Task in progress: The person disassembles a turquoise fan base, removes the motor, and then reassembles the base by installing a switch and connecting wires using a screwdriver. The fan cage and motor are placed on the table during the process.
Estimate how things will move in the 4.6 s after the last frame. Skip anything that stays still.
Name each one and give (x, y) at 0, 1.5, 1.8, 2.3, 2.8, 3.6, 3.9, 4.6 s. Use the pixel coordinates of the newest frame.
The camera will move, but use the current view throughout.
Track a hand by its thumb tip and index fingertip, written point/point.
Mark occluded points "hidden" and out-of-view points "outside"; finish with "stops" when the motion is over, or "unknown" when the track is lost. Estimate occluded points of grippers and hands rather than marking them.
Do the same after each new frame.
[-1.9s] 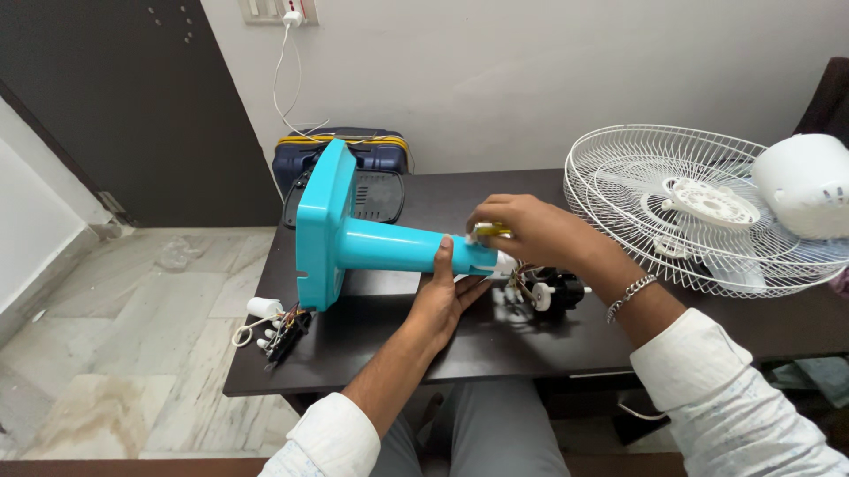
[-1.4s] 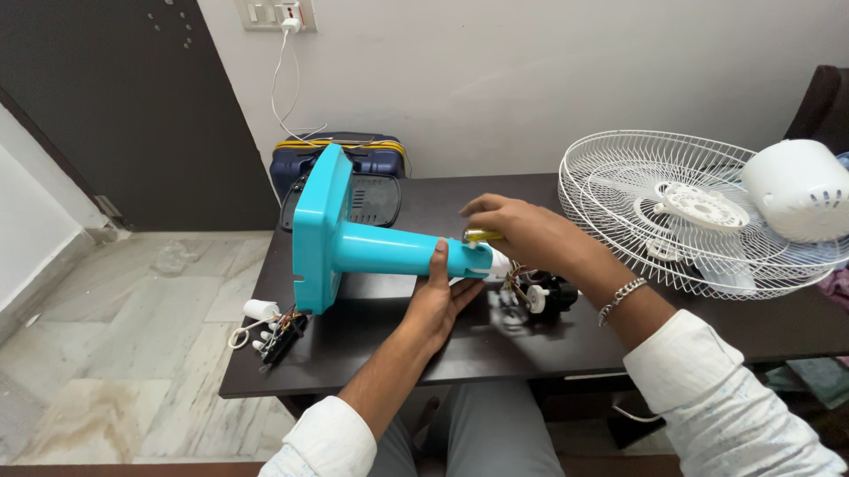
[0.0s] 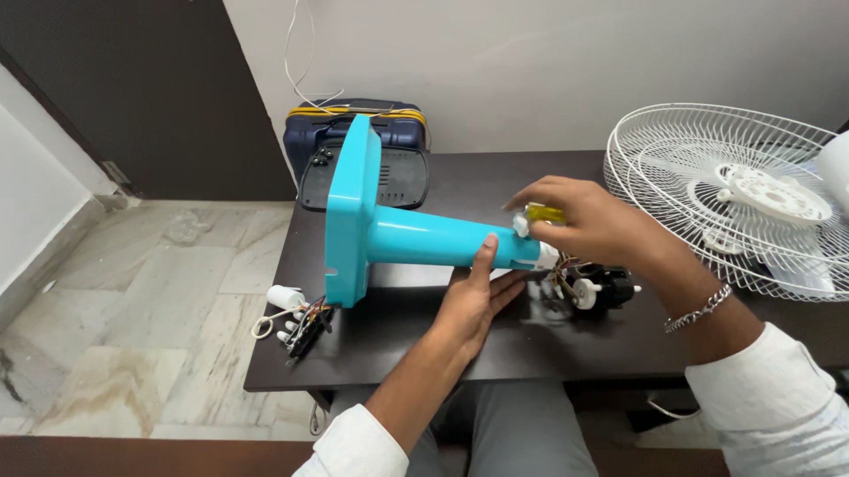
yellow-handled screwdriver: (547, 213) (549, 203) (538, 212) (541, 211) (530, 215) (533, 213) (530, 208) (533, 203)
right hand: (529, 228)/(509, 205) (515, 225)/(537, 212) (530, 232)/(511, 208) (510, 227)/(535, 219) (531, 244)/(509, 212) (519, 224)/(509, 218) (511, 225)/(529, 205) (507, 226)/(525, 206)

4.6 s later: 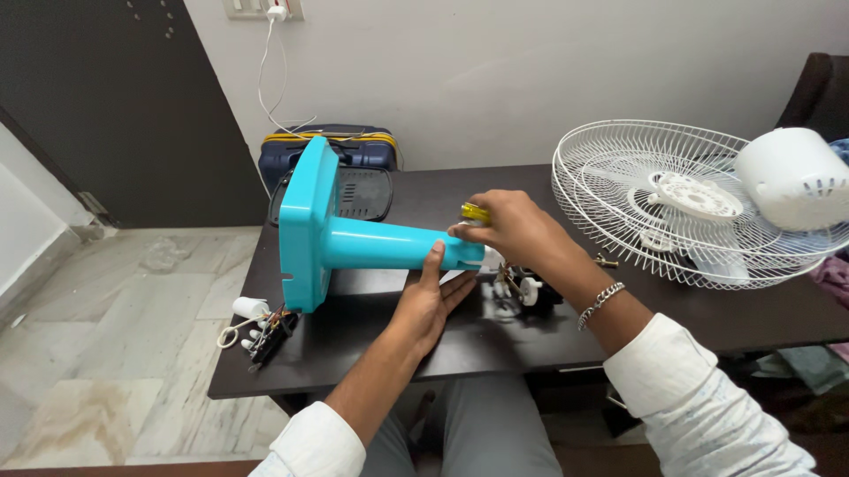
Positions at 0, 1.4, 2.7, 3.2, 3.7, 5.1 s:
yellow-handled screwdriver: (476, 212) (461, 224) (672, 311) (646, 291) (631, 283) (487, 225)
small white locking knob: hidden hidden (647, 297) (624, 278) (612, 269) (621, 273)
left hand: (437, 244)/(445, 246) (434, 245)/(443, 244) (501, 307)/(471, 322) (500, 305)/(469, 322) (499, 310)/(466, 324) (416, 277)/(422, 235)
right hand: (453, 234)/(471, 215) (460, 237)/(447, 209) (658, 319)/(656, 290) (642, 298)/(633, 273) (626, 289)/(624, 265) (496, 277)/(496, 232)

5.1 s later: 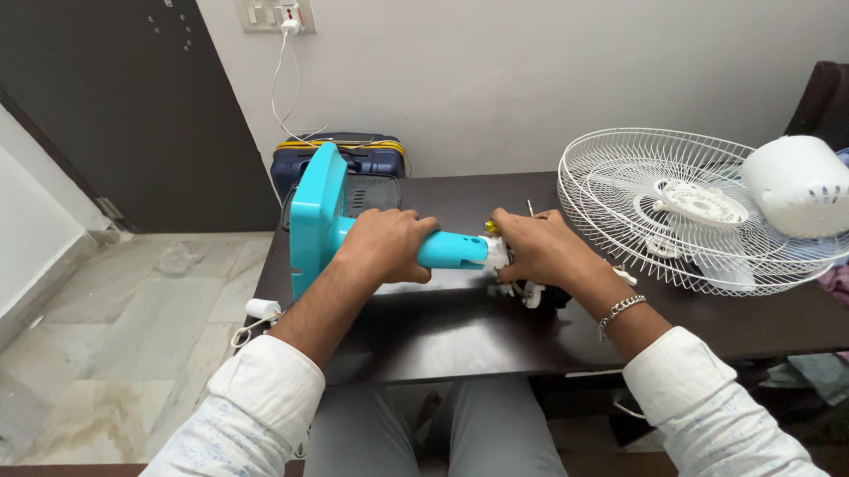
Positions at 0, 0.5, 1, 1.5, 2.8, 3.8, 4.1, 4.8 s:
turquoise fan base: (348, 238) (326, 234) (332, 259) (344, 265) (361, 254) (353, 247) stops
fan motor with white bracket: (537, 272) (532, 267) (527, 262) (518, 228) (493, 185) stops
yellow-handled screwdriver: (492, 227) (498, 240) (489, 241) (490, 234) (484, 212) (507, 252) (515, 284) (534, 284)
left hand: (420, 277)/(428, 235) (399, 278)/(433, 227) (398, 292)/(433, 231) (406, 293)/(433, 234) (316, 221)/(288, 164) (290, 232)/(268, 210) (413, 313)/(406, 290) (493, 270)/(487, 259)
right hand: (500, 279)/(501, 234) (502, 276)/(494, 238) (502, 268)/(486, 230) (507, 257)/(486, 234) (491, 218)/(475, 208) (507, 265)/(498, 249) (517, 290)/(503, 290) (510, 232)/(521, 222)

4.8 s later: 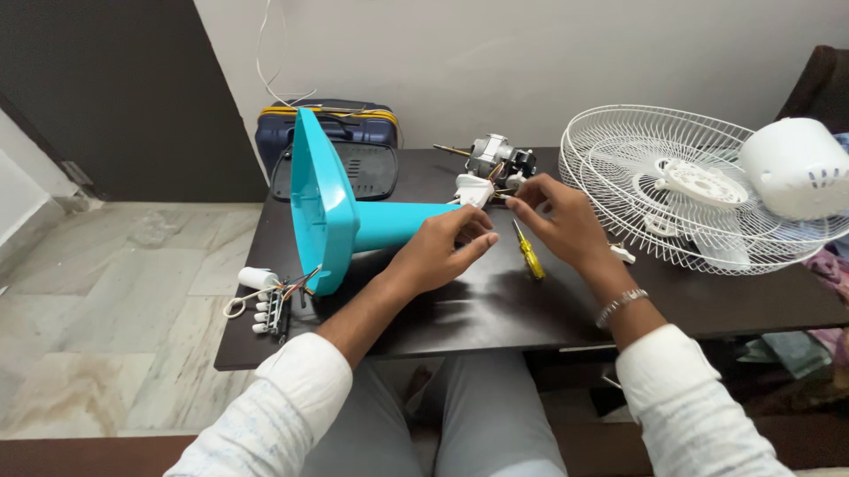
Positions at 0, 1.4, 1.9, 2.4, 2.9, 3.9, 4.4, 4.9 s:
left hand: (493, 241)/(486, 230) (484, 276)/(473, 270) (480, 278)/(466, 274) (476, 276)/(464, 270) (472, 278)/(457, 273) stops
right hand: (509, 204)/(520, 193) (504, 212)/(523, 221) (502, 214)/(521, 224) (500, 211)/(516, 219) (496, 214)/(513, 223) (504, 212)/(521, 226) stops

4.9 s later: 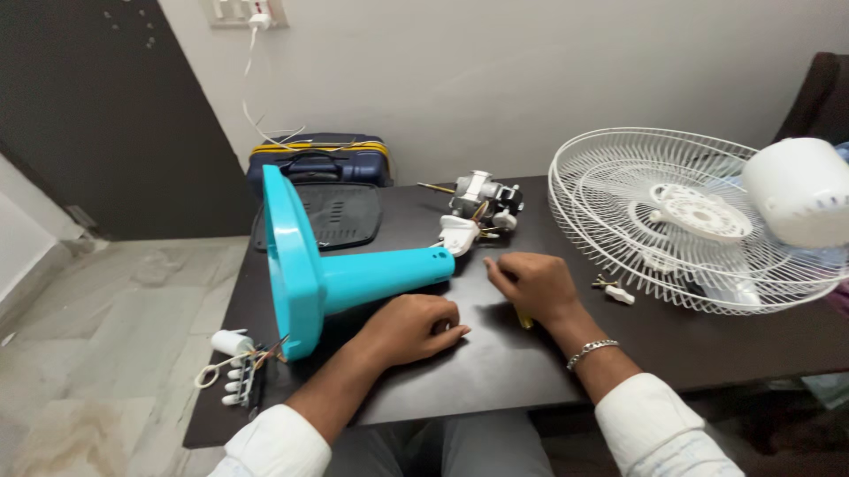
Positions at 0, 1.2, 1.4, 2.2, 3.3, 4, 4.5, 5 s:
left hand: (464, 334)/(449, 330) (462, 337)/(449, 331) (462, 337)/(449, 331) (461, 339)/(448, 336) (465, 341)/(450, 335) (470, 346)/(467, 334) (300, 369)/(299, 345) (250, 433)/(247, 329)
right hand: (487, 264)/(507, 276) (488, 263)/(510, 276) (489, 263)/(508, 274) (487, 264)/(509, 276) (485, 265)/(507, 279) (485, 270)/(508, 284) (484, 273)/(505, 283) (484, 265)/(494, 242)

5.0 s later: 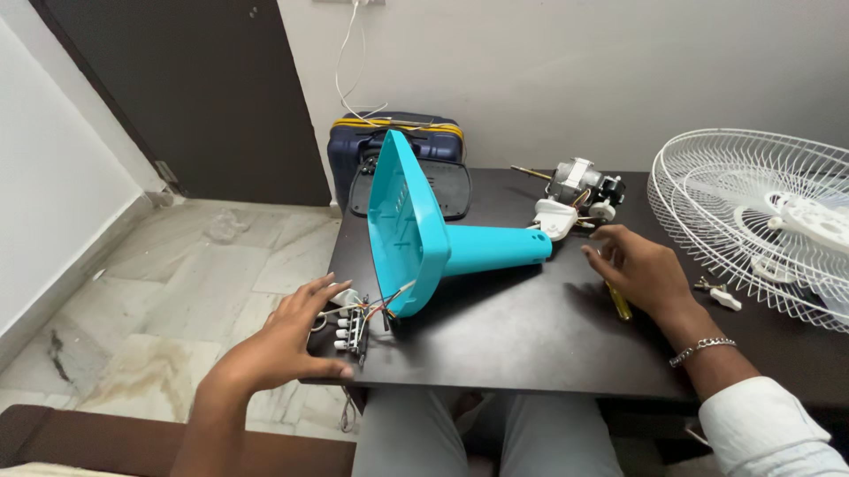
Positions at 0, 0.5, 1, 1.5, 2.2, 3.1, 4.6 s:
turquoise fan base: (435, 242) (429, 246) (435, 249) (467, 271) (481, 271) (484, 264) (533, 261)
fan motor with white bracket: (580, 188) (580, 188) (580, 188) (580, 188) (580, 188) (542, 177) (524, 180)
push-button switch assembly with wires: (352, 329) (347, 331) (351, 329) (379, 334) (390, 331) stops
left hand: (347, 379)/(349, 282) (341, 361)/(353, 285) (342, 359)/(363, 289) (363, 368)/(390, 301) (393, 283)/(374, 220) (406, 243)/(408, 220) (447, 245)/(449, 220)
right hand: (584, 252)/(597, 230) (492, 299)/(484, 219) (506, 286)/(479, 231) (536, 292)/(510, 247) (588, 212)/(612, 179) (549, 209)/(549, 169) (541, 217)/(543, 160)

